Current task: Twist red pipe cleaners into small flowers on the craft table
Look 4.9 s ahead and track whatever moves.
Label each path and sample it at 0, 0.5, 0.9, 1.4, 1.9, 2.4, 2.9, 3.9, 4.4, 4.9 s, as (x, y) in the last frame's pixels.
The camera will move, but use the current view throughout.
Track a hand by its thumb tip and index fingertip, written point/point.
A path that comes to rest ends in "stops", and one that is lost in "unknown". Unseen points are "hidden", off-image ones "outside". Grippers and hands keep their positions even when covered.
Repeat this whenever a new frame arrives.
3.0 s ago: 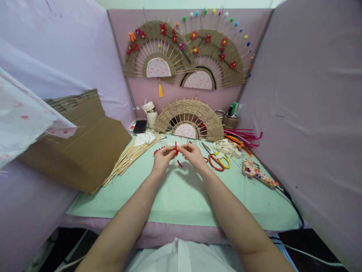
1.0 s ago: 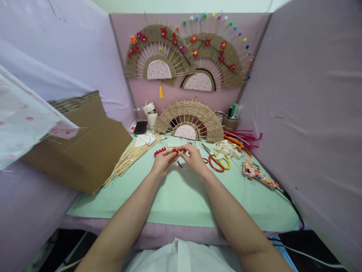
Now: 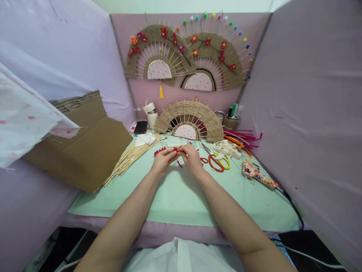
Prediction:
red pipe cleaner: (176, 150) (175, 151) (176, 152) (175, 154) (176, 154) (176, 157) (177, 159) (176, 152) (176, 151) (178, 154)
left hand: (178, 151)/(177, 150) (177, 153)/(176, 151) (178, 155)/(177, 153) (179, 156)/(177, 157) (180, 158)/(179, 157) (180, 161)/(178, 162) (180, 163)/(179, 164) (175, 150)/(177, 152) (177, 151)/(175, 152) (178, 153)/(176, 155)
right hand: (179, 151)/(177, 153) (180, 151)/(176, 148) (178, 153)/(175, 153) (177, 155)/(175, 156) (180, 153)/(175, 151) (178, 157)/(176, 158) (179, 158)/(176, 160) (178, 152)/(178, 155) stops

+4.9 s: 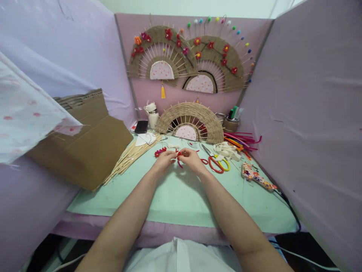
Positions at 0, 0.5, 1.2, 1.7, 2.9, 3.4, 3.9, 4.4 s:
right hand: (179, 157)/(179, 156) (180, 158)/(180, 157) (182, 158)/(180, 158) (182, 159)/(182, 159) (178, 153)/(179, 152) (182, 154)/(180, 153) (182, 155)/(180, 151) (179, 152)/(182, 148)

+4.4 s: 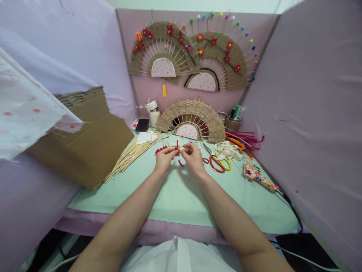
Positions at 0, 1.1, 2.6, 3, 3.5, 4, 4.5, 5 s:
red pipe cleaner: (178, 150) (181, 148) (182, 150) (182, 151) (184, 152) (184, 155) (183, 155) (178, 151)
left hand: (180, 150)/(178, 149) (180, 151)/(179, 149) (182, 152)/(180, 150) (181, 153)/(181, 151) (181, 153)/(183, 152) (184, 157)/(186, 153) (183, 157)/(185, 153) (179, 152)/(180, 148)
right hand: (181, 150)/(183, 147) (182, 148)/(182, 147) (185, 145)/(185, 148) (184, 145)/(184, 153) (185, 149)/(187, 155) (185, 156)/(187, 162) (185, 153)/(187, 159) (182, 152)/(183, 156)

